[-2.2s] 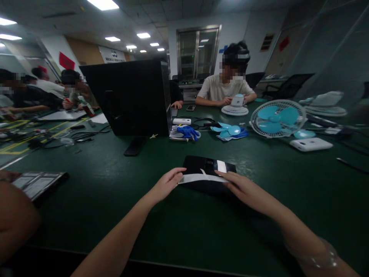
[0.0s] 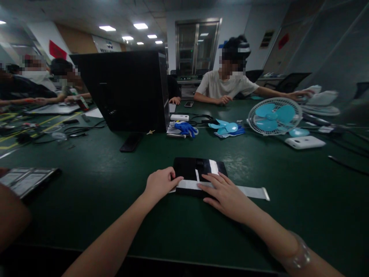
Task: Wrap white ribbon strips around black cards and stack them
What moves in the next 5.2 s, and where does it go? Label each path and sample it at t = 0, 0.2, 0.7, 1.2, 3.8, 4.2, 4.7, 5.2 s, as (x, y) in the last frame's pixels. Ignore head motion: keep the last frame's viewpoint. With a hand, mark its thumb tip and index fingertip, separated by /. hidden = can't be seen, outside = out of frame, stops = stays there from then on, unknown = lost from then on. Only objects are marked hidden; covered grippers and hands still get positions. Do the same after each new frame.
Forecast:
white flat ribbon strip: (218, 188) (217, 188) (217, 189) (216, 188) (315, 171) (226, 201) (210, 189) (206, 191)
glossy black card: (200, 176) (200, 176) (200, 176) (200, 176) outside outside outside (316, 175)
left hand: (183, 178)/(174, 180) (178, 170)/(173, 176) (176, 169)/(172, 175) (176, 169)/(173, 175) (179, 173)/(181, 174) (175, 168)/(188, 174) (182, 182)/(187, 185) (176, 181)/(180, 184)
right hand: (206, 198)/(197, 184) (205, 200)/(198, 185) (205, 200)/(197, 182) (207, 199)/(199, 179) (305, 170)/(301, 166) (245, 208)/(229, 196) (293, 173)/(294, 167) (297, 180)/(292, 173)

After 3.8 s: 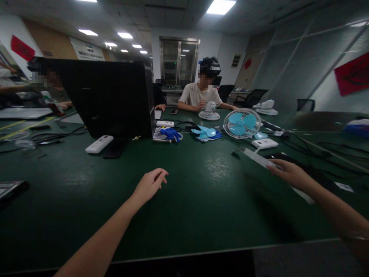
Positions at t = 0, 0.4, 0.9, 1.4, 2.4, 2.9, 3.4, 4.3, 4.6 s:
white flat ribbon strip: (268, 164) (205, 192) (192, 184) (188, 186) (185, 195) (191, 186) (191, 179) (194, 183) (193, 182)
glossy black card: (306, 173) (306, 173) (306, 173) (267, 166) (180, 173) stops
left hand: (165, 173)/(167, 175) (161, 168)/(174, 174) (168, 181)/(173, 183) (163, 179)/(166, 182) (158, 185)/(160, 187) (166, 180)/(167, 182) (168, 177)/(168, 179) (167, 182)/(162, 182) (168, 185)/(161, 183)
right hand: (262, 164)/(260, 161) (218, 195)/(207, 188) (255, 167)/(257, 162) (260, 173)/(257, 168) (191, 213)/(174, 192) (193, 178)/(182, 172) unknown

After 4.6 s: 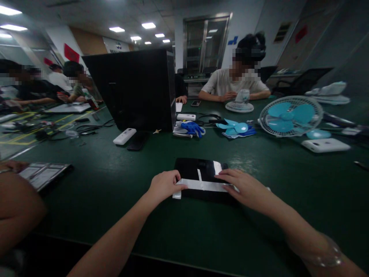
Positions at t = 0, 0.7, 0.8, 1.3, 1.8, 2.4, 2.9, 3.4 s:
left hand: (187, 186)/(180, 182) (184, 177)/(178, 181) (183, 177)/(178, 180) (185, 183)/(177, 181) (185, 182)/(177, 182) (183, 183)/(178, 182) (185, 187)/(178, 183) (184, 182)/(178, 182)
right hand: (225, 187)/(215, 178) (207, 201)/(198, 185) (207, 201)/(198, 185) (209, 202)/(200, 183) (208, 202)/(199, 186) stops

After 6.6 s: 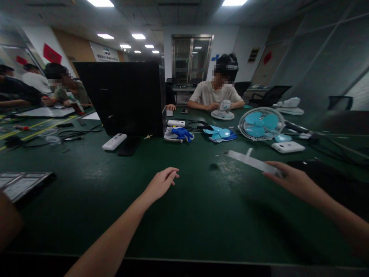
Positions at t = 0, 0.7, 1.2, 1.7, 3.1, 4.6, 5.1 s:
white flat ribbon strip: (262, 165) (213, 195) (211, 199) (210, 205) (208, 183) stops
glossy black card: (329, 179) (329, 179) (277, 174) (251, 172) (197, 176) stops
left hand: (175, 172)/(179, 171) (182, 183)/(186, 187) (182, 182)/(184, 188) (182, 186)/(183, 192) (177, 176)/(177, 181) (178, 180)/(177, 178) (177, 179)/(177, 181)

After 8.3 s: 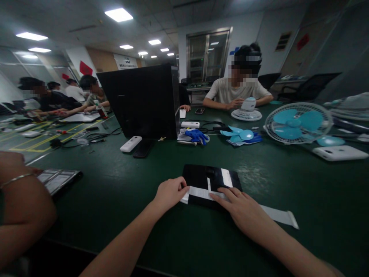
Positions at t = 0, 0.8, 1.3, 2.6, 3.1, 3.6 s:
white flat ribbon strip: (229, 199) (230, 201) (230, 202) hidden hidden outside
glossy black card: (212, 185) (212, 185) (210, 186) hidden outside outside
left hand: (189, 188)/(186, 189) (187, 181)/(182, 184) (182, 174)/(180, 179) (185, 179)/(181, 182) (186, 180)/(183, 182) (185, 179)/(185, 182)
right hand: (230, 209)/(210, 193) (220, 207)/(210, 195) (218, 210)/(211, 188) unknown

